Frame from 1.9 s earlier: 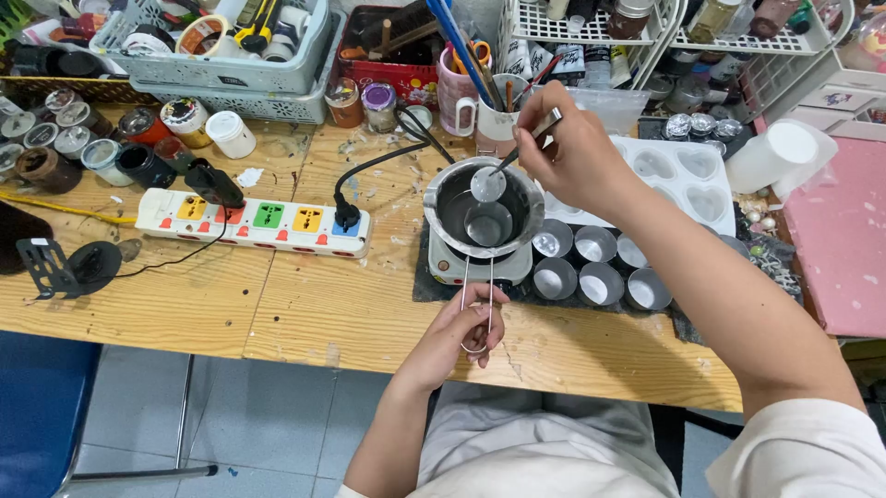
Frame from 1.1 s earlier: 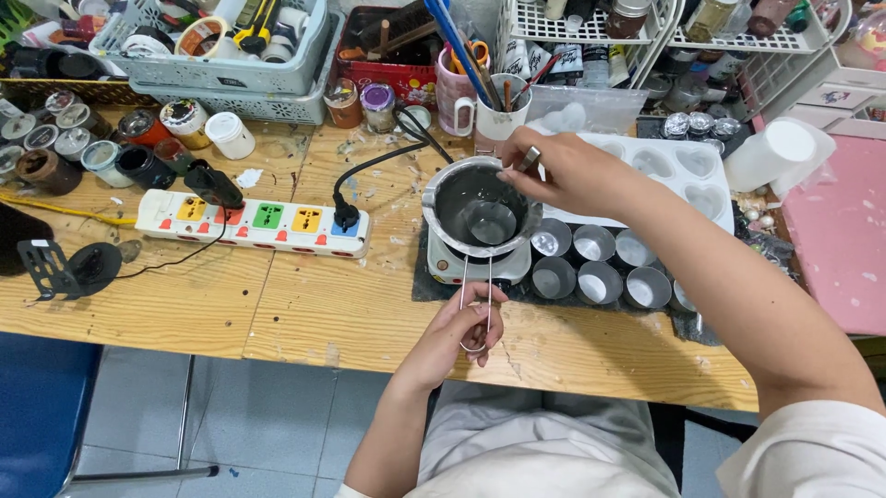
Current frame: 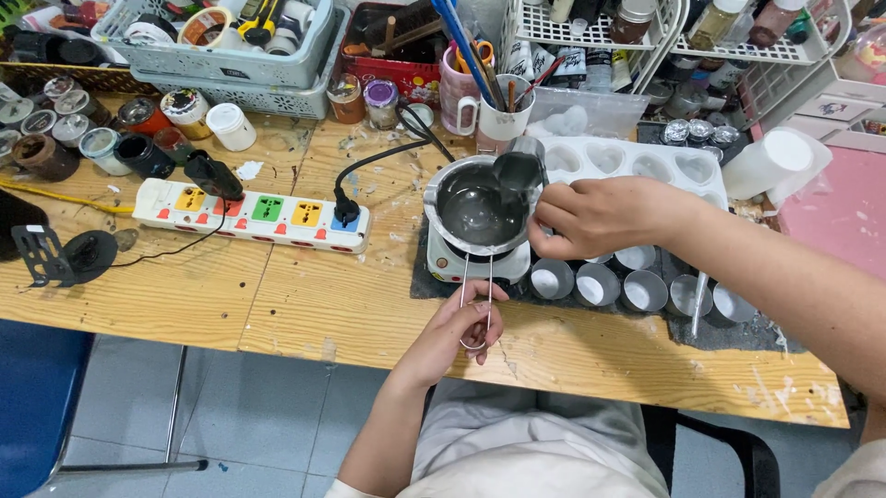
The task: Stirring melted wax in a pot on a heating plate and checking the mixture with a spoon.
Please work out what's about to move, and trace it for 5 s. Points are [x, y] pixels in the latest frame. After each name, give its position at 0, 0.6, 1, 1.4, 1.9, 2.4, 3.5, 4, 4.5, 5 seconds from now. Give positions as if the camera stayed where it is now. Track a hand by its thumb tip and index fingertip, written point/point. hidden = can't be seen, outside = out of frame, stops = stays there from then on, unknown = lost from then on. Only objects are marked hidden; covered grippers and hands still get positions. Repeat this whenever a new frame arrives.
metal tweezers: [543, 180] [530, 191] [540, 187] [538, 187] [548, 182] [594, 162] [534, 200] [528, 197] [537, 189] [533, 196]
small metal cup: [519, 165] [500, 173] [512, 166] [511, 168] [518, 176] [532, 178] [501, 183] [499, 181] [515, 172] [514, 172]
right hand: [564, 216]/[540, 217] [550, 228]/[528, 228] [565, 222]/[542, 221] [563, 224]/[538, 224] [574, 216]/[548, 206] [579, 168]/[584, 151] [552, 231]/[539, 237] [551, 227]/[533, 237] [556, 222]/[540, 224] [558, 221]/[539, 224]

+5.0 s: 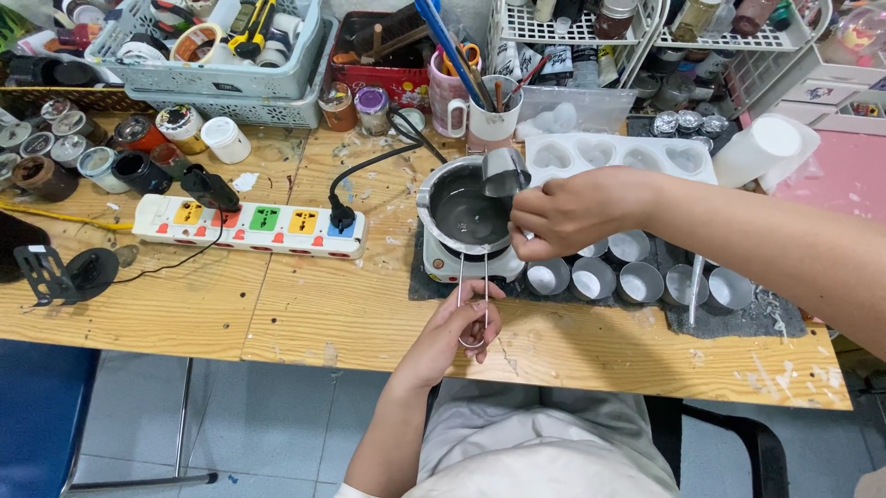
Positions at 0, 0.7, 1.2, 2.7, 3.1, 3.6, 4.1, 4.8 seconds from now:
metal tweezers: [523, 194] [617, 154] [814, 180] [827, 275] [808, 299] [809, 289] [619, 240] [506, 209]
small metal cup: [504, 172] [554, 182] [718, 179] [669, 246] stops
left hand: [482, 303]/[500, 299] [479, 303]/[495, 300] [472, 298]/[491, 295] [471, 299]/[489, 295] [478, 307]/[491, 301] [479, 317]/[488, 312] [481, 322]/[488, 316] [480, 324]/[487, 316]
right hand: [549, 218]/[530, 222] [605, 154]/[616, 135] [821, 166]/[844, 161] [831, 263]/[829, 264] [796, 289]/[809, 293] [796, 286]/[807, 280] [594, 243]/[598, 228] [502, 216]/[505, 204]

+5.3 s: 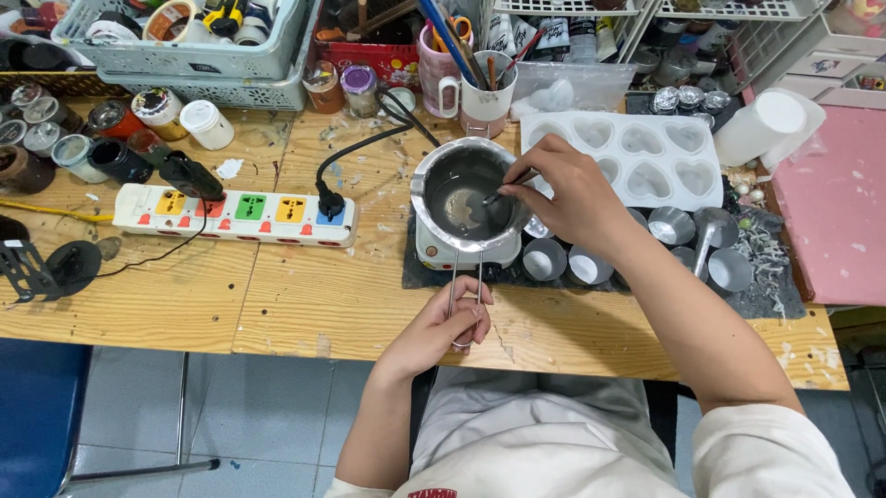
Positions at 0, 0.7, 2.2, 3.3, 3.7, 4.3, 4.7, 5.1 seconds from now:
metal tweezers: [512, 185] [510, 189] [504, 188] [517, 171] [501, 186] [513, 177] [500, 183] [530, 169]

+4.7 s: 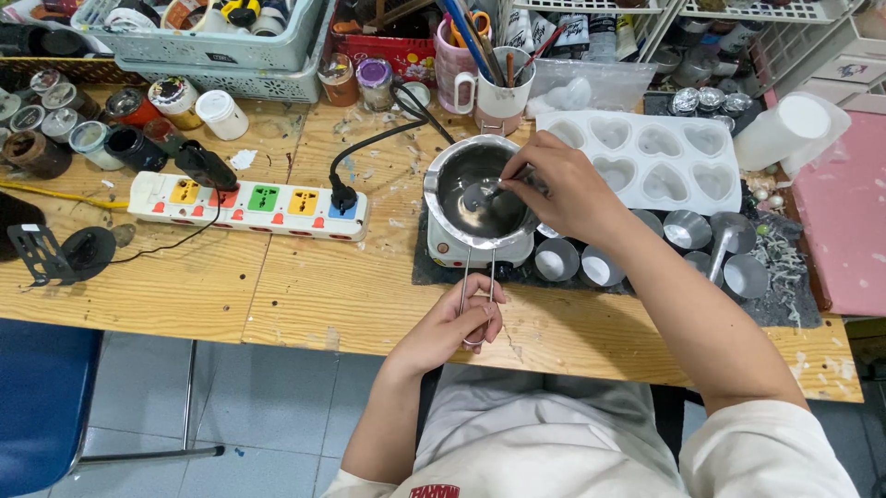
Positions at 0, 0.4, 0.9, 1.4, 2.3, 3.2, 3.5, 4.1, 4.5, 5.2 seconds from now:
metal tweezers: [515, 178] [546, 165] [572, 190] [742, 203] [719, 234] [600, 143] [536, 147] [575, 167] [705, 218] [803, 280]
small metal cup: [647, 224] [647, 224] [647, 224] [647, 224] [647, 224] [529, 179] [494, 195] [479, 200] stops
left hand: [493, 309]/[501, 300] [493, 308]/[500, 301] [488, 301]/[497, 301] [486, 293]/[499, 292] [492, 294]/[506, 294] [492, 298]/[505, 299] [489, 296]/[503, 299] [489, 294]/[503, 297] [474, 277]/[502, 295] [475, 277]/[501, 296]
right hand: [509, 189]/[510, 177] [531, 179]/[538, 164] [568, 198]/[573, 181] [753, 204]/[767, 193] [713, 227]/[731, 224] [601, 131]/[618, 112] [521, 154]/[530, 136] [574, 166]/[576, 154] [703, 224]/[713, 218] [796, 274]/[807, 277]

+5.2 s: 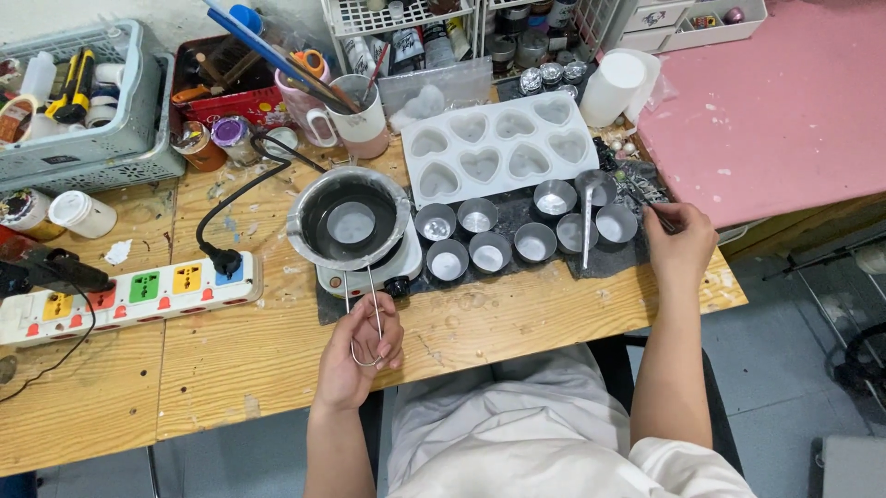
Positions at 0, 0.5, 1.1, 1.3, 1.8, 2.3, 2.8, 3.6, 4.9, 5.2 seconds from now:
steel melting pot with wire handle: [349, 219] [349, 221] [347, 222] [345, 223] [340, 228] [336, 229] [330, 230] [329, 234] [338, 226] [341, 225]
metal tweezers: [656, 212] [645, 215] [631, 219] stops
small metal cup: [350, 224] [350, 224] [350, 224] [350, 224] [350, 224] [349, 232] [332, 227] [341, 241] [358, 233] [354, 215]
metal spoon: [588, 216] [588, 216] [592, 199] [575, 206] [465, 211] [338, 237] [318, 241] [332, 252] [355, 253] [346, 236]
left hand: [357, 303]/[388, 312] [366, 321]/[399, 315] [373, 326]/[404, 319] [371, 323]/[401, 321] [370, 316]/[398, 326] [373, 319]/[398, 325] [374, 318]/[398, 328] [350, 294]/[372, 301] [366, 294]/[378, 290] [368, 295]/[380, 290]
right hand: [648, 208]/[658, 208] [605, 216]/[615, 215] [595, 214]/[602, 215] [585, 231]/[588, 228] [508, 220]/[501, 208] [377, 240]/[359, 231] [364, 247]/[339, 235] [370, 254]/[356, 243] [389, 249]/[380, 242] [380, 242]/[372, 234]

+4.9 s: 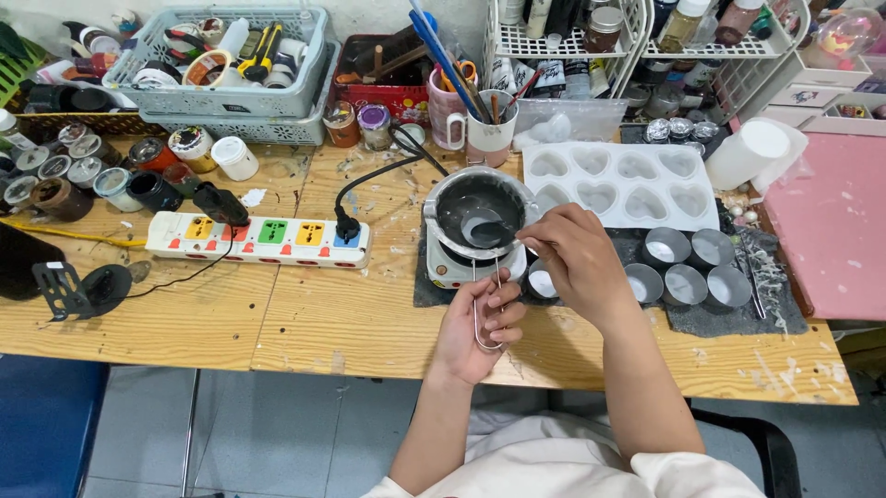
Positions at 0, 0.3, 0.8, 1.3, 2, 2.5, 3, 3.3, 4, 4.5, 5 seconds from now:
small metal cup: [482, 227] [482, 209] [490, 211] [490, 222] [482, 208] [484, 217] [468, 224] [479, 221] [480, 226] [486, 218] hidden
metal spoon: [515, 237] [510, 220] [520, 219] [525, 228] [508, 217] [511, 217] [534, 211] [529, 204] [534, 214] [530, 213] [531, 206]
right hand: [529, 245]/[525, 236] [522, 236]/[518, 226] [532, 235]/[528, 226] [541, 236]/[537, 230] [517, 231]/[514, 223] [520, 226]/[516, 219] [550, 196]/[541, 205] [553, 195]/[547, 199] [559, 196]/[546, 206] [580, 193]/[564, 202] [564, 200]/[556, 202]

